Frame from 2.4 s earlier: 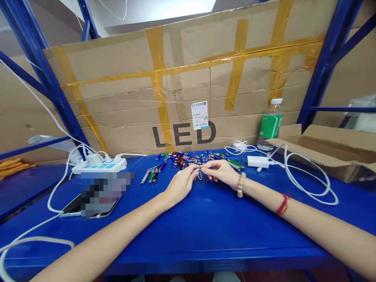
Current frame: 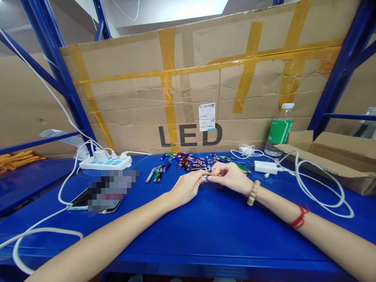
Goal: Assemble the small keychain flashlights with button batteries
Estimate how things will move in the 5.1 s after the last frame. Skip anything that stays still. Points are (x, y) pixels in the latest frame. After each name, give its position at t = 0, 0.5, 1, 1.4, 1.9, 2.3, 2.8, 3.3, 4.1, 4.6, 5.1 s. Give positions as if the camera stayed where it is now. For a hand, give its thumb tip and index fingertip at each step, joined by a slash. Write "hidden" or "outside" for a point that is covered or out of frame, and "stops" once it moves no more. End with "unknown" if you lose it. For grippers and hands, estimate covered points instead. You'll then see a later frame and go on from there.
left hand: (204, 178)/(211, 177) (204, 176)/(209, 179) (206, 176)/(208, 183) (206, 181)/(207, 185) (206, 181)/(208, 183) (205, 179)/(207, 181) (203, 173)/(209, 172) (206, 179)/(209, 182) (205, 180)/(207, 182) (205, 178)/(207, 176) (205, 176)/(211, 174)
right hand: (206, 179)/(211, 180) (204, 174)/(212, 178) (210, 177)/(207, 175) (210, 182)/(211, 184) (207, 182)/(214, 184) (205, 176)/(215, 182) (205, 175)/(207, 171) (208, 180)/(211, 181) stops

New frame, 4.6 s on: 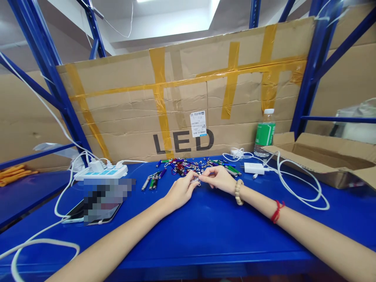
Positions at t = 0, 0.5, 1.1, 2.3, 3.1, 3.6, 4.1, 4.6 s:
silver carabiner clip with flashlight end cap: (199, 182) (198, 182) (199, 181) (197, 182) (198, 182) (192, 177) stops
right hand: (198, 177)/(204, 181) (196, 177)/(204, 183) (197, 177)/(199, 175) (197, 182)/(202, 183) (197, 185)/(200, 183) (193, 180)/(197, 183) (191, 178)/(199, 184) (189, 177)/(198, 181)

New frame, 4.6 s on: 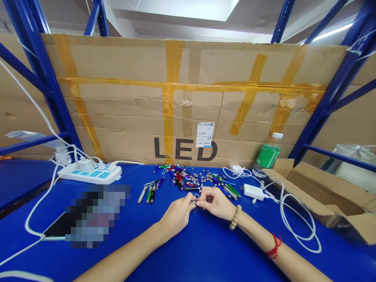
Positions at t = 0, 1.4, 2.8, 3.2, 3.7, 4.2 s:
blue mini flashlight body: (193, 203) (195, 198) (194, 197) (171, 182) (167, 180) (169, 178)
left hand: (193, 205)/(196, 205) (196, 202)/(199, 197) (194, 199)/(196, 199) (178, 188)/(178, 186) (174, 188)/(173, 186) (177, 188)/(176, 186)
right hand: (193, 202)/(202, 206) (200, 199)/(197, 195) (200, 200)/(198, 197) stops

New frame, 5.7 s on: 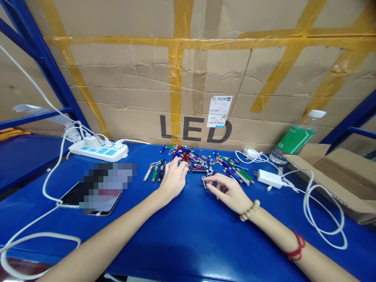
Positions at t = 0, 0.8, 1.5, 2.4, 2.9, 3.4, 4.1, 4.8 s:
mini flashlight body: (184, 163) (198, 173) (205, 186) (206, 187) (208, 192) (208, 191) (202, 183) (203, 184)
left hand: (186, 168)/(188, 166) (198, 175)/(201, 179) (208, 187)/(213, 190) (206, 188)/(213, 187) (207, 195)/(211, 195) (206, 192)/(212, 194) (205, 185)/(209, 183) (203, 185)/(209, 183)
right hand: (208, 185)/(203, 181) (209, 185)/(203, 177) (210, 186)/(209, 187) (211, 189)/(211, 189) (209, 194)/(217, 197) (205, 192)/(212, 205) (211, 182)/(210, 177) (209, 185)/(208, 186)

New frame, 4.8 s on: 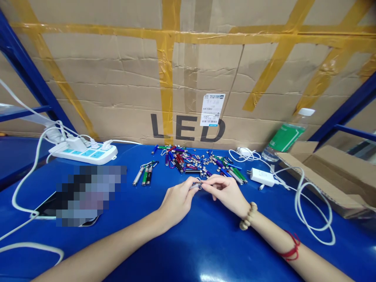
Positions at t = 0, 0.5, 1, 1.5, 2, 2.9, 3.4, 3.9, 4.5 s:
mini flashlight body: (196, 186) (196, 186) (196, 189) (198, 196) (197, 196) (196, 191) (196, 191) (195, 189) (200, 189)
left hand: (196, 187)/(202, 184) (195, 186)/(200, 185) (196, 190)/(199, 193) (198, 196)/(200, 198) (199, 196)/(197, 200) (200, 192)/(201, 193) (201, 193)/(201, 193) (200, 189)/(202, 184) (201, 194)/(206, 189)
right hand: (202, 188)/(201, 188) (201, 187)/(199, 189) (201, 191)/(201, 193) (200, 199)/(209, 200) (198, 197)/(208, 201) (214, 172)/(214, 174) (207, 182)/(207, 177) (210, 181)/(206, 178) (207, 182)/(202, 180)

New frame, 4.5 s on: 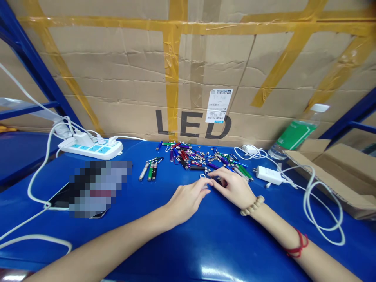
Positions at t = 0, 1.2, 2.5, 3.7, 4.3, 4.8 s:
left hand: (207, 190)/(212, 186) (204, 185)/(209, 185) (203, 187)/(209, 182) (203, 191)/(205, 194) (205, 191)/(205, 197) (205, 190)/(211, 187)
right hand: (212, 179)/(208, 177) (212, 178)/(203, 179) (208, 184)/(206, 177) (210, 190)/(211, 196) (208, 195)/(218, 197) (206, 191)/(214, 194)

